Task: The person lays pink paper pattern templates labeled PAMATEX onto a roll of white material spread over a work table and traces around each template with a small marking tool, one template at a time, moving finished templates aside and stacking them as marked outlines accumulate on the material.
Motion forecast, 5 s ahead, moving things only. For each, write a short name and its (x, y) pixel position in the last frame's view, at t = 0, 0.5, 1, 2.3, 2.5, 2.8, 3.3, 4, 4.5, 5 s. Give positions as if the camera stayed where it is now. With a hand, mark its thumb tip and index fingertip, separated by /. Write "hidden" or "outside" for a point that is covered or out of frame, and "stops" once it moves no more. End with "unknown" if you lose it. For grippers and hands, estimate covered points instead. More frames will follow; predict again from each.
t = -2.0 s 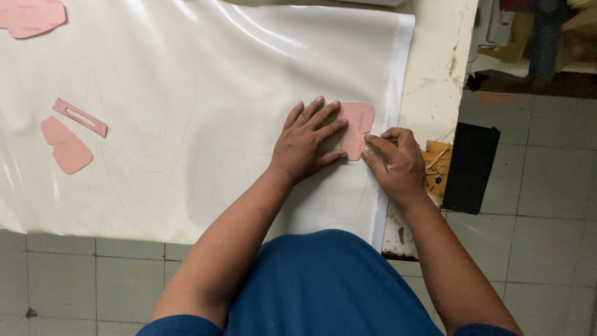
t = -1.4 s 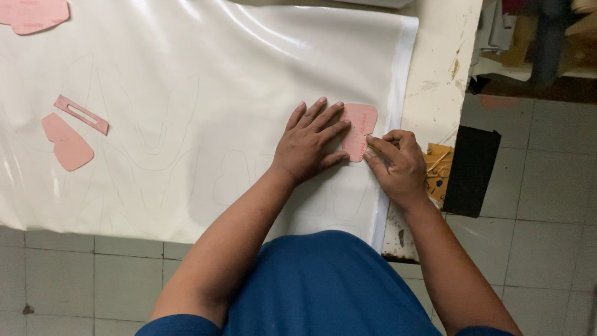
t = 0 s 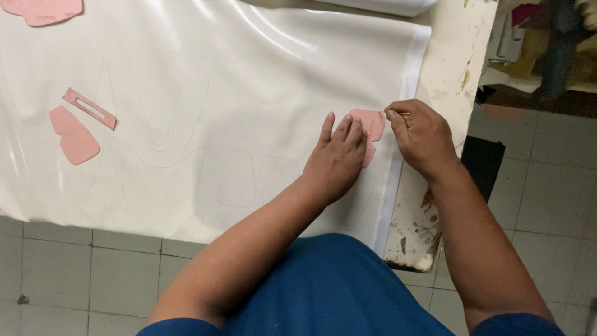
pink notched paper template: (367, 134) (368, 135) (367, 135) (368, 132) (367, 134) (362, 128) (356, 132) (367, 137) (323, 132) (323, 132)
thin yellow marking tool: (397, 113) (398, 144) (391, 149) (360, 160) (394, 139) (366, 138) (365, 109) (391, 115) hidden hidden
left hand: (357, 153)/(360, 129) (354, 150)/(359, 129) (352, 147)/(360, 137) (351, 145)/(362, 139) (362, 153)/(356, 146) (367, 172)/(372, 153) (361, 162)/(368, 136) (344, 159)/(353, 130) (303, 152)/(308, 131) (306, 155)/(309, 134)
right hand: (390, 113)/(392, 111) (391, 143)/(392, 140) (386, 150)/(386, 145) (355, 160)/(355, 153) (386, 138)/(386, 135) (358, 144)/(359, 146) (356, 111)/(357, 109) (375, 128)/(380, 111) (332, 165)/(333, 153) (340, 164)/(339, 148)

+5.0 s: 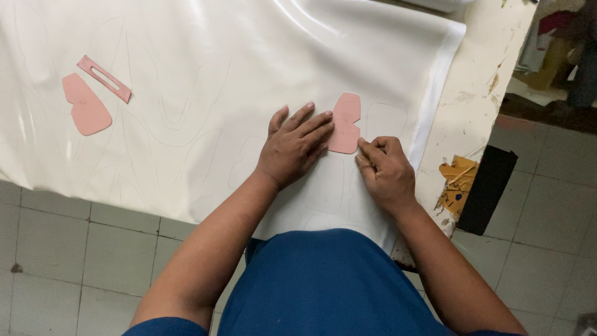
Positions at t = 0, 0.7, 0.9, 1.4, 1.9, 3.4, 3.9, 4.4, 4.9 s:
pink notched paper template: (345, 124) (345, 124) (345, 124) (345, 124) (345, 125) (332, 128) (344, 115) (349, 123) (350, 121)
thin yellow marking tool: hidden hidden hidden hidden hidden (341, 102) (372, 92) (375, 123) (374, 141)
left hand: (326, 147)/(332, 125) (324, 147)/(332, 122) (324, 147)/(331, 124) (324, 147)/(331, 124) (324, 147)/(330, 125) (347, 155)/(343, 137) (347, 146)/(350, 131) (338, 139)/(344, 131) (349, 132)/(343, 139)
right hand: (359, 158)/(360, 142) (358, 158)/(359, 141) (358, 158)/(358, 141) (358, 159)/(359, 141) (358, 159)/(358, 141) (333, 107)/(335, 106) (366, 93)/(370, 93) (369, 124)/(373, 121) (367, 143)/(369, 140)

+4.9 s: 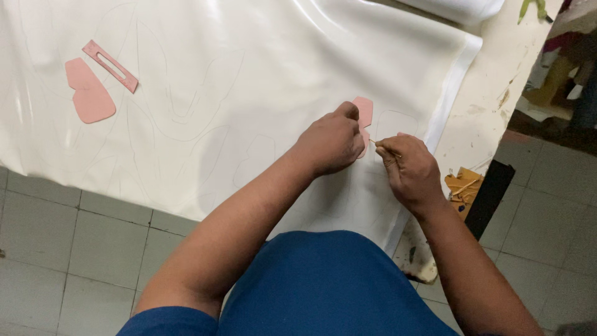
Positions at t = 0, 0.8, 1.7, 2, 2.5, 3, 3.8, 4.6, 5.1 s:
pink notched paper template: (361, 126) (362, 120) (354, 115) (345, 128) (354, 133) (328, 112) (323, 115) stops
thin yellow marking tool: (385, 147) hidden (338, 139) (351, 125) (372, 102) hidden hidden hidden hidden
left hand: (360, 136)/(352, 143) (360, 128)/(354, 135) (364, 178)/(369, 163) (371, 164)/(371, 137) (303, 138)/(305, 107) (293, 131)/(301, 98) (307, 137)/(309, 110) (308, 134)/(310, 106) (306, 136)/(312, 115)
right hand: (378, 149)/(380, 147) (359, 155)/(359, 155) (333, 144)/(334, 138) (350, 113)/(350, 110) (351, 141)/(376, 106) (322, 148)/(329, 136) (321, 160)/(333, 137) stops

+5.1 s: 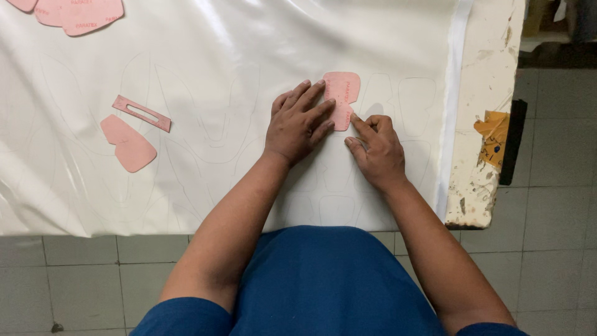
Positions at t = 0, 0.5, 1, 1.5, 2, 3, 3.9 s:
pink notched paper template: (340, 100) (342, 98) (336, 88) (334, 86) (343, 90) (343, 96) (344, 90)
thin yellow marking tool: hidden hidden (335, 91) (336, 58) (373, 70) (368, 116) hidden
left hand: (330, 124)/(331, 103) (329, 123)/(329, 105) (341, 144)/(342, 134) (344, 123)/(340, 109) (348, 113)/(340, 99) (326, 114)/(332, 112) (328, 109)/(335, 112)
right hand: (348, 143)/(353, 118) (361, 123)/(356, 111) (326, 97)/(329, 100) (327, 64)/(329, 63) (367, 69)/(371, 68) (362, 116)/(362, 115) (335, 114)/(334, 111)

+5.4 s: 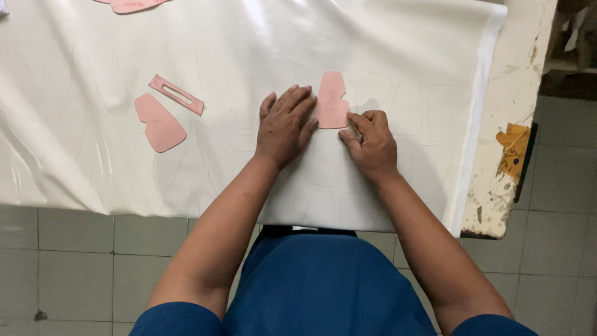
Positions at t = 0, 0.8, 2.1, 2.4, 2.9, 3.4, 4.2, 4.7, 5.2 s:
pink notched paper template: (332, 102) (334, 99) (334, 96) (330, 95) (333, 84) (335, 92) (338, 96) stops
thin yellow marking tool: hidden hidden hidden (354, 80) (325, 90) (354, 57) (360, 92) (362, 120) (350, 117)
left hand: (314, 122)/(313, 99) (316, 120)/(320, 102) (331, 129)/(332, 117) (331, 134)/(336, 115) (334, 138)/(338, 121) (338, 120)/(340, 105) (329, 121)/(333, 111) (340, 106)/(338, 98) (337, 91)/(338, 96)
right hand: (342, 135)/(350, 117) (342, 134)/(349, 116) (350, 121)/(347, 113) (340, 80)/(344, 79) (316, 97)/(318, 99) (346, 58)/(350, 58) (354, 93)/(356, 92) (356, 122)/(359, 121) (330, 132)/(328, 128)

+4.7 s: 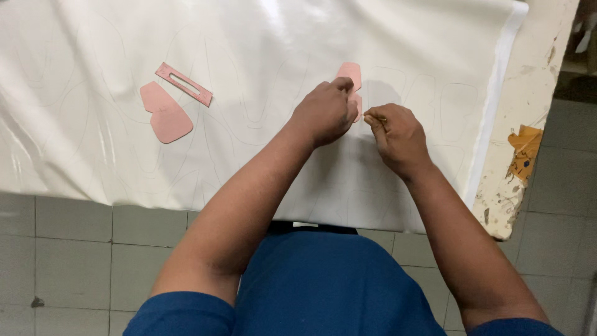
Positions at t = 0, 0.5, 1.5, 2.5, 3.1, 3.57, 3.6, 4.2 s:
pink notched paper template: (351, 91) (352, 87) (344, 83) (312, 92) (306, 93) stops
thin yellow marking tool: (373, 117) (361, 113) (337, 107) (494, 118) (459, 137) (487, 109) (487, 109) (477, 117)
left hand: (350, 102)/(348, 93) (348, 86)/(348, 91) (359, 141)/(364, 124) (308, 134)/(299, 101) (281, 163)/(264, 137) stops
right hand: (367, 118)/(369, 117) (340, 127)/(338, 123) (329, 113)/(333, 113) (488, 120)/(477, 114) (445, 132)/(440, 126) (473, 104)/(474, 102) (472, 105)/(473, 103) (462, 112)/(461, 111)

